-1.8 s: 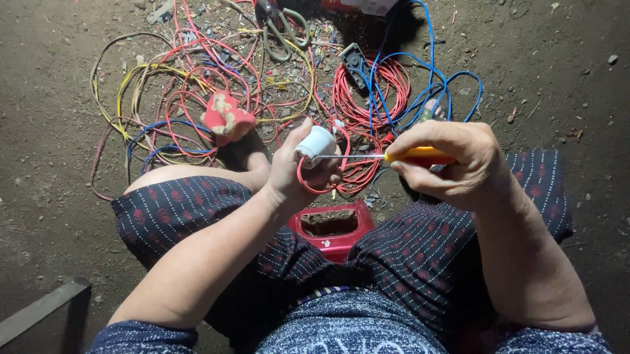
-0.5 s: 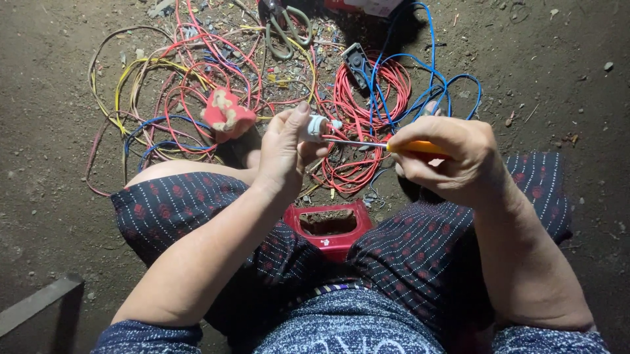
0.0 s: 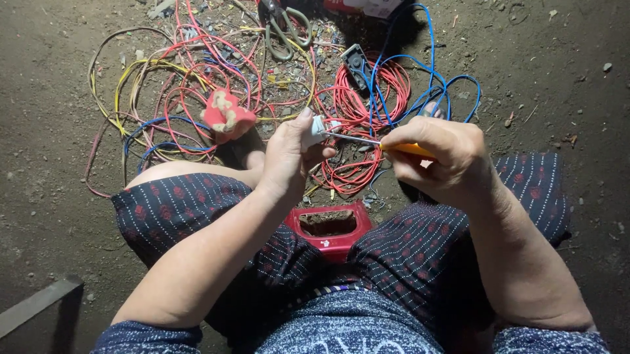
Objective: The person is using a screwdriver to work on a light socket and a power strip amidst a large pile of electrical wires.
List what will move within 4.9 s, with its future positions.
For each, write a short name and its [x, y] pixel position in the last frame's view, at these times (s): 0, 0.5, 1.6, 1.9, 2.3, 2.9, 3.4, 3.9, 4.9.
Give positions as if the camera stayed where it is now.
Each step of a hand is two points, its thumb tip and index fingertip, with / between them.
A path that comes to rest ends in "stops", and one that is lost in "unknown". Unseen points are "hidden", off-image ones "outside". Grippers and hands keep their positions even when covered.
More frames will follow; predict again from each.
white light socket: [315, 130] [315, 129] [324, 130] [324, 134] [325, 137] [331, 136] [337, 143] [335, 143] [241, 106]
yellow-handled screwdriver: [399, 148] [381, 153] [383, 158] [393, 157] [389, 162] [439, 93] [375, 109] [365, 112] [355, 112]
left hand: [303, 111]/[313, 120] [308, 111]/[303, 122] [345, 143]/[321, 115] [342, 144]/[318, 118] [341, 148]/[322, 121] [349, 145]/[335, 119] [352, 159]/[340, 124] [349, 153]/[339, 124] [252, 121]/[243, 75]
right hand: [392, 161]/[386, 144] [380, 146]/[369, 154] [368, 157]/[370, 155] [383, 154]/[381, 151] [373, 156]/[375, 155] [409, 130]/[398, 111] [355, 141]/[352, 133] [349, 140]/[351, 136] [352, 123]/[351, 120]

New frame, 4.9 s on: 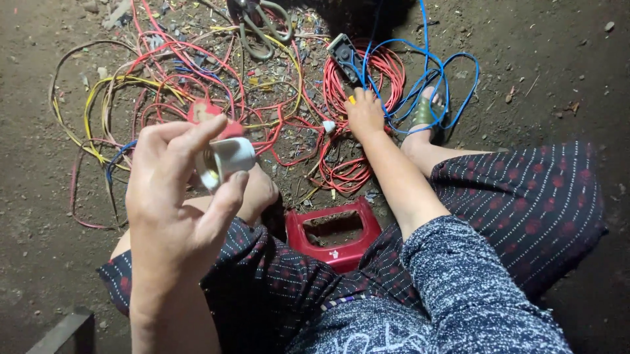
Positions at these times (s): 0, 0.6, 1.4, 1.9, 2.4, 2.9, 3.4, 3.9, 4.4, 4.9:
white light socket: [225, 160] [220, 171] [363, 211] [349, 187] [376, 191] [365, 184] [359, 190] [360, 187] [364, 196] [367, 195]
small white socket cap: [329, 126] [319, 124] [444, 307] [467, 326] [495, 304] [454, 264] [428, 254] [417, 232] [414, 244] [408, 207]
left hand: [243, 175]/[221, 120] [231, 193]/[172, 139] [375, 245]/[355, 200] [348, 182]/[317, 136] [367, 200]/[348, 142] [359, 187]/[335, 138] [353, 190]/[330, 145] [353, 190]/[330, 141] [355, 187]/[330, 144] [360, 209]/[332, 163]
right hand: [351, 112]/[349, 108] [319, 131]/[319, 114] [360, 196]/[374, 169] [366, 195]/[381, 169] [398, 201]/[385, 177] [386, 197]/[384, 162] [375, 206]/[369, 173] [383, 199]/[370, 169] [373, 212]/[372, 168] [383, 203]/[384, 165]

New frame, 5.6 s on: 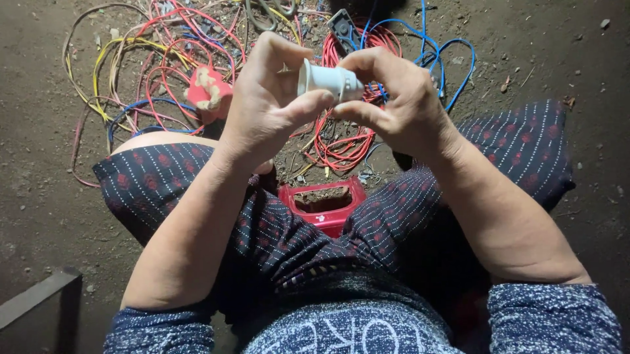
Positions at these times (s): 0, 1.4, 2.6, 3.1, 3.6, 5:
white light socket: [325, 83] [308, 61] [299, 68] stops
small white socket cap: [353, 87] hidden [308, 33] stops
small red bulb socket: hidden hidden [379, 106] [379, 106] [378, 113] [369, 125]
coiled red wire: [342, 149] [342, 149] [342, 149] [325, 146] [326, 118] [294, 195]
left hand: [325, 102]/[307, 59] [351, 195]/[347, 188] [337, 224]/[333, 219] [337, 215]/[334, 209] [338, 214]/[334, 207] [367, 158]/[376, 114]
right hand: [337, 115]/[345, 73] [322, 76]/[325, 56] [375, 139]/[378, 132] [350, 149]/[348, 142] [376, 136]/[385, 118] [376, 123]/[372, 115]

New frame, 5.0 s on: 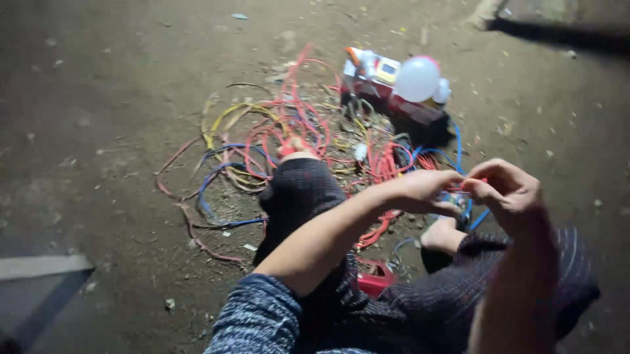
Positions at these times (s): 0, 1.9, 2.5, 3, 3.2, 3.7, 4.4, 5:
small red bulb socket: [477, 184] hidden hidden hidden [589, 61] [502, 164] [500, 155] [492, 153]
coiled red wire: [374, 228] [358, 239] [349, 252] [399, 209] [441, 172] [421, 232] [415, 202] [414, 199]
small amber light bulb: hidden hidden [424, 139] [430, 145] [437, 143] [501, 135] [498, 164] [489, 160]
left hand: [447, 213]/[457, 187] [270, 232]/[270, 226] [295, 240]/[289, 242] unknown
right hand: [471, 187]/[469, 182] [432, 141]/[442, 136] [426, 143]/[437, 142] [429, 146]/[435, 148] [446, 142]/[450, 142] [509, 149]/[509, 119] [495, 171]/[500, 155] [483, 170]/[488, 149]

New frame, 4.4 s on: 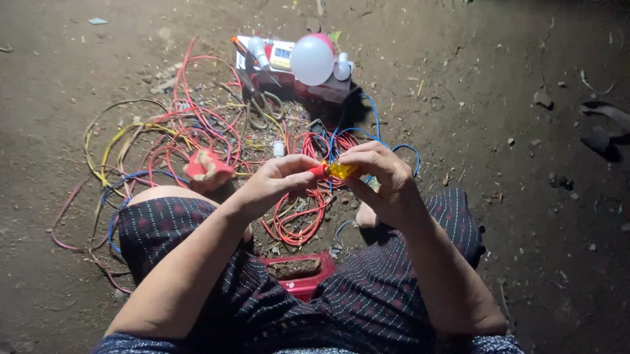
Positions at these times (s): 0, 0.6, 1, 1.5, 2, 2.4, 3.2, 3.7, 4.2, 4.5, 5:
small red bulb socket: [319, 171] [315, 171] [317, 174] [317, 170] [317, 168] [318, 170] [318, 169] [318, 169] [319, 172] [319, 172] [332, 151]
small amber light bulb: [342, 170] [336, 167] [337, 172] [335, 169] [333, 167] [333, 169] [332, 170] [333, 170] [333, 172] [333, 171] [356, 150]
left hand: [311, 175]/[321, 166] [314, 173]/[323, 165] [314, 176]/[323, 168] [313, 171]/[320, 167] [314, 170]/[321, 168] [313, 169]/[321, 167] [311, 167]/[319, 163] [309, 164]/[318, 161] [311, 167]/[319, 166] [311, 167]/[319, 167] [306, 165]/[314, 152]
right hand: [341, 178]/[337, 162] [331, 179]/[331, 156] [333, 177]/[340, 172] [330, 179]/[332, 163] [330, 176]/[330, 160] [331, 175]/[330, 162] [326, 182]/[324, 155] [325, 180]/[319, 157] [325, 182]/[325, 163] [323, 183]/[319, 162] [339, 160]/[345, 140]

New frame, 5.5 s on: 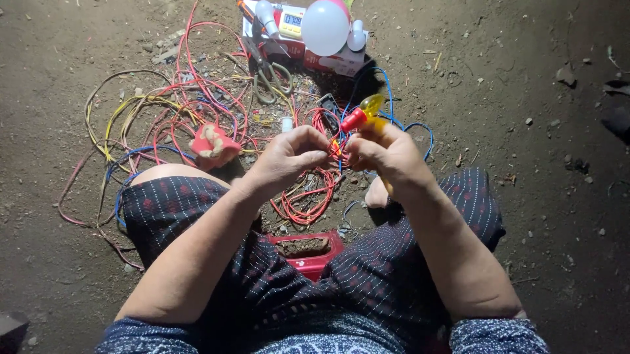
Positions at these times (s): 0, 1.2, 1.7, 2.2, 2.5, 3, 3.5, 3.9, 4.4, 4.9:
small red bulb socket: [353, 120] [324, 108] hidden hidden hidden hidden hidden hidden hidden hidden
small amber light bulb: [371, 104] [326, 98] hidden hidden hidden hidden hidden hidden hidden hidden
left hand: [325, 157]/[331, 144] [322, 151]/[318, 135] [318, 158]/[327, 150] [316, 157]/[325, 150] [320, 160]/[327, 153] [322, 151]/[329, 152] [325, 157]/[327, 151] [328, 161]/[326, 154] [332, 159]/[331, 151] [327, 153]/[326, 149]
right hand: [351, 144]/[352, 128] [328, 160]/[323, 148] [333, 145]/[324, 137] [338, 152]/[331, 136] [337, 144]/[342, 121] [328, 148]/[332, 150] [342, 161]/[331, 154] [343, 165]/[333, 155] [340, 156]/[336, 154] [341, 157]/[336, 145]

